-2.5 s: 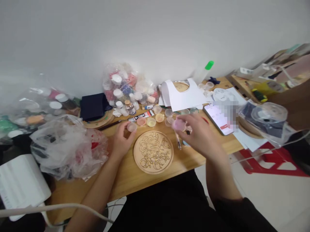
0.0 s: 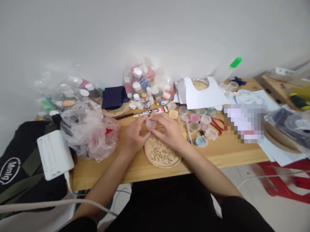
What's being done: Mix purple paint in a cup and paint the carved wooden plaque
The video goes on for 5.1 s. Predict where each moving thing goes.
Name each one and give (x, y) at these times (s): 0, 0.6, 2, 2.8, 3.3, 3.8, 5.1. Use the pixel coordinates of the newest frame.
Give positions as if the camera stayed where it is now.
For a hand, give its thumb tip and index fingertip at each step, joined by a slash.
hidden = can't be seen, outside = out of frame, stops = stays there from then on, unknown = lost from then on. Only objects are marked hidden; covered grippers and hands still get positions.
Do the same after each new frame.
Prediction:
small clear cup of whitish liquid: (171, 106) (171, 106) (171, 106) (171, 106) (169, 106) (162, 96) hidden
left hand: (150, 129)/(148, 117) (152, 128)/(152, 118) (149, 127)/(152, 118) (148, 126)/(148, 121) (148, 126)/(147, 118) (152, 120)/(149, 108) unknown
right hand: (149, 128)/(147, 121) (152, 126)/(149, 121) (147, 130)/(147, 122) (160, 119)/(156, 120) (171, 104)/(170, 104) (161, 101)/(157, 95) unknown

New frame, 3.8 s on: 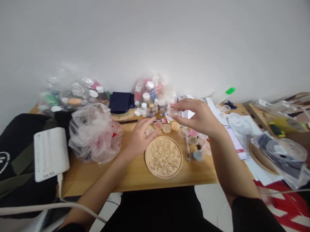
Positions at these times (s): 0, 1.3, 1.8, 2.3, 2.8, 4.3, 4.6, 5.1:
small clear cup of whitish liquid: (173, 111) hidden hidden hidden (203, 138) (178, 159) (178, 159) (174, 153)

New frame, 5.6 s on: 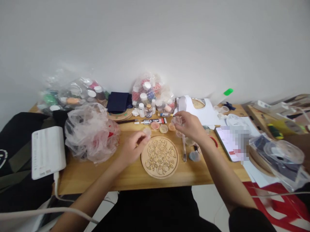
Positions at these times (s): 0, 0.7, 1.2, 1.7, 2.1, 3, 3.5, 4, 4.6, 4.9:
clear plastic pipette: hidden hidden hidden hidden hidden (229, 130) (213, 134) (208, 141) (190, 178) (181, 175)
dark-handled craft spatula: (127, 122) (127, 122) (127, 122) (127, 122) (127, 122) (127, 122) (129, 122) (136, 125) (142, 150) (145, 147)
left hand: (149, 137)/(147, 142) (137, 132)/(137, 129) (123, 126)/(121, 123) (123, 126)/(123, 125) (123, 127)/(124, 124) (123, 128)/(127, 122) (121, 126)/(124, 127) (133, 133)/(133, 128) (143, 153)/(142, 150) (144, 151)/(142, 147)
right hand: (175, 124)/(172, 117) (170, 117)/(170, 114) (216, 118)/(214, 120) (191, 127)/(188, 125) (187, 127)/(187, 123) (237, 138)/(240, 135) (225, 143)/(223, 145) (227, 146)/(224, 145) (209, 156)/(200, 161) (195, 165)/(188, 167)

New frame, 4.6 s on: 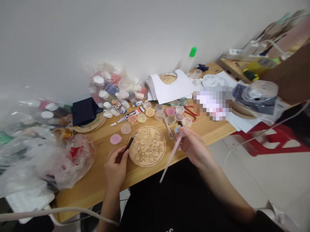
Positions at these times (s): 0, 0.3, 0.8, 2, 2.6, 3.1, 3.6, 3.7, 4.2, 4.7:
small cup of purple paint: (115, 139) (115, 139) (115, 139) (115, 139) (111, 128) (115, 132) hidden hidden hidden hidden
clear plastic pipette: (172, 155) (166, 156) (164, 154) (167, 132) (177, 126) (151, 111) (148, 113) (148, 114) (145, 111) (139, 107)
dark-handled craft spatula: (127, 148) (130, 143) (124, 144) (125, 143) (121, 149) stops
left hand: (127, 150)/(127, 147) (128, 148)/(127, 145) (121, 150)/(123, 146) (119, 147)/(115, 141) (115, 128)/(110, 122) (116, 135)/(117, 127) (127, 135)/(121, 130) (126, 133)/(121, 131) (125, 135)/(123, 129) (125, 135)/(125, 136)
right hand: (182, 128)/(179, 135) (175, 141)/(172, 146) (173, 139)/(170, 143) (175, 127)/(177, 129) (181, 116)/(180, 120) (125, 134)/(125, 127) (122, 131)/(123, 124) (120, 132)/(121, 125) (121, 138)/(125, 128) (117, 139)/(126, 131)

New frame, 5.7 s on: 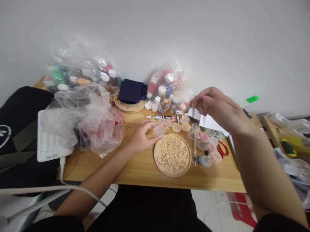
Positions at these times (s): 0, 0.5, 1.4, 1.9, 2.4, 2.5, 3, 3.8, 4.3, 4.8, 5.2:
small cup of purple paint: hidden hidden hidden hidden (147, 124) (146, 124) (145, 121) (156, 134) (160, 135) (163, 137) (163, 135)
clear plastic pipette: (190, 111) (202, 121) (204, 117) (217, 133) (230, 161) (225, 163) (219, 165) (191, 188) hidden hidden hidden
left hand: (161, 136)/(160, 125) (161, 134)/(158, 126) (158, 132)/(158, 125) (154, 131)/(155, 122) (149, 131)/(153, 119) (147, 130)/(150, 119) (151, 124)/(148, 117) (158, 137)/(159, 130) (162, 142)/(162, 125) (165, 143)/(167, 129) (162, 140)/(167, 127)
right hand: (200, 96)/(197, 103) (214, 111)/(214, 113) (224, 124)/(226, 120) (239, 140)/(245, 138) (251, 162)/(248, 164) (243, 162)/(238, 165) (237, 160)/(233, 169) (157, 140)/(161, 141) (165, 138)/(162, 134) (167, 144)/(158, 135) (165, 141)/(161, 136)

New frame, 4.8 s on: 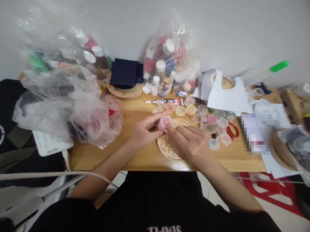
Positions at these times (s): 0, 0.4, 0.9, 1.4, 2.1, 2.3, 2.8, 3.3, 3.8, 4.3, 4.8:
small cup of purple paint: (165, 123) (164, 121) (161, 118) (158, 115) (158, 117) (158, 116) (143, 106) stops
clear plastic pipette: hidden hidden hidden hidden (208, 138) (202, 132) (199, 121) (171, 106) (171, 110) (173, 109) (173, 107)
left hand: (167, 129)/(169, 114) (164, 127)/(169, 111) (160, 124)/(163, 109) (162, 123)/(159, 103) (164, 125)/(162, 104) (163, 124)/(160, 105) (151, 109)/(145, 98) (150, 110)/(146, 99) (154, 110)/(146, 100) stops
right hand: (169, 130)/(159, 122) (167, 127)/(163, 122) (165, 123)/(159, 117) (163, 115)/(157, 111) (169, 92)/(183, 108) (187, 82)/(188, 100) (206, 89)/(197, 95) (178, 110)/(179, 92) (181, 111)/(179, 106) (180, 109)/(177, 105) (181, 107)/(180, 107)

